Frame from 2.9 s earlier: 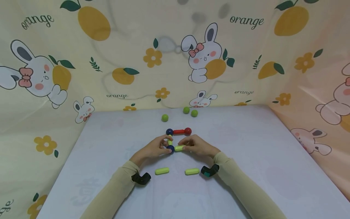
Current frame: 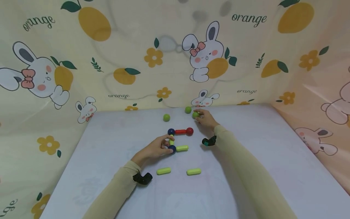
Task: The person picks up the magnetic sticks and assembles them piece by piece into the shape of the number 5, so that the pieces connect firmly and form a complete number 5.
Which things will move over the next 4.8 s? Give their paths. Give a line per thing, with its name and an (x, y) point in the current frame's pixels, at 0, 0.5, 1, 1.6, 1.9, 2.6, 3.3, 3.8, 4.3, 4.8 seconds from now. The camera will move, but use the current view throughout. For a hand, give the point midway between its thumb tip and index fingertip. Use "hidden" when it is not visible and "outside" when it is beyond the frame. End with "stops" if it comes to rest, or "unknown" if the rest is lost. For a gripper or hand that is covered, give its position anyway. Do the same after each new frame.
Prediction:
green magnetic ball: (196, 115) (200, 118) (202, 122) (199, 134) (197, 137) (193, 143) (193, 146) (192, 146) (192, 147) (192, 144)
right hand: (198, 114) (203, 117) (205, 122) (202, 134) unknown

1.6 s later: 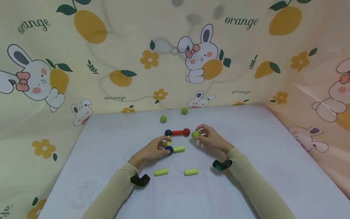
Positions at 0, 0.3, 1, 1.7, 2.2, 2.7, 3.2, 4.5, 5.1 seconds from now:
green magnetic ball: (195, 134) (193, 137) (189, 143) (190, 146) (189, 147) (189, 148) (188, 144) (187, 142) (187, 142)

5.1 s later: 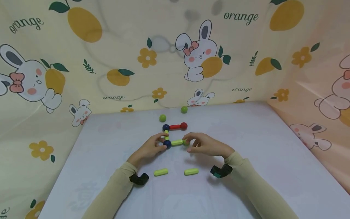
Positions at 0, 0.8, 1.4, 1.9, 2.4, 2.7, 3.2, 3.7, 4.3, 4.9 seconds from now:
lime green magnetic stick: (191, 172) (190, 172) (191, 157) (192, 153) (190, 151) stops
right hand: (188, 146) (190, 171) (192, 157) (193, 152) (192, 150) (192, 149) (191, 148) (192, 148) (193, 148) (194, 145)

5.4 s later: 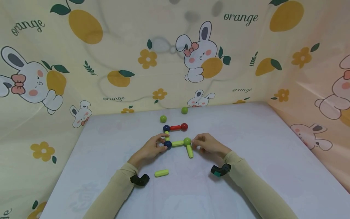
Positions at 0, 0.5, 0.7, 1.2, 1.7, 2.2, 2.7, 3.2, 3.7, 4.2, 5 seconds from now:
green magnetic ball: (164, 119) (164, 119) (164, 119) (164, 119) (164, 119) (164, 119) (163, 118) (161, 123) (158, 122) (157, 126) (162, 133)
left hand: (172, 141) (172, 141) (172, 141) (171, 141) (166, 131) (164, 119) (167, 118) (165, 122) (162, 122) (161, 124) (167, 132)
right hand: (195, 143) (191, 140) stops

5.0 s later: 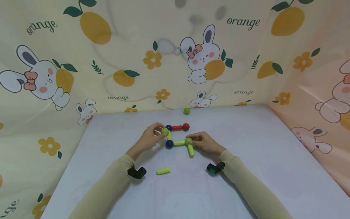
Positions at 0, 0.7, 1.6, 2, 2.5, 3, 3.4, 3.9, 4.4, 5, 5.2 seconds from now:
green magnetic ball: (165, 132) (183, 150) (192, 159) stops
left hand: (169, 131) (187, 150) (194, 160) (194, 160) (194, 160) (194, 161) (191, 158) (179, 155) (170, 159) (166, 169) (165, 170)
right hand: (190, 140) (190, 140) (190, 139) (190, 140) (190, 140) (191, 140) (190, 140) (190, 142) (194, 150) (195, 159) (195, 159)

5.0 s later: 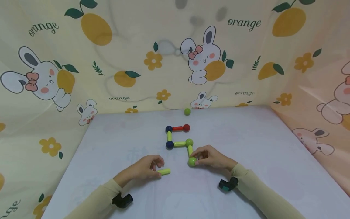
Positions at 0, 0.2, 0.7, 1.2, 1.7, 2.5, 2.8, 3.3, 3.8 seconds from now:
lime green magnetic stick: (164, 172) (164, 171) (164, 172) (164, 170) (164, 168) (167, 166) (169, 165) (175, 163) (180, 162)
left hand: (166, 170) (165, 171) (164, 172) (164, 171) (165, 169) (168, 166) (170, 165) (176, 163) (181, 162)

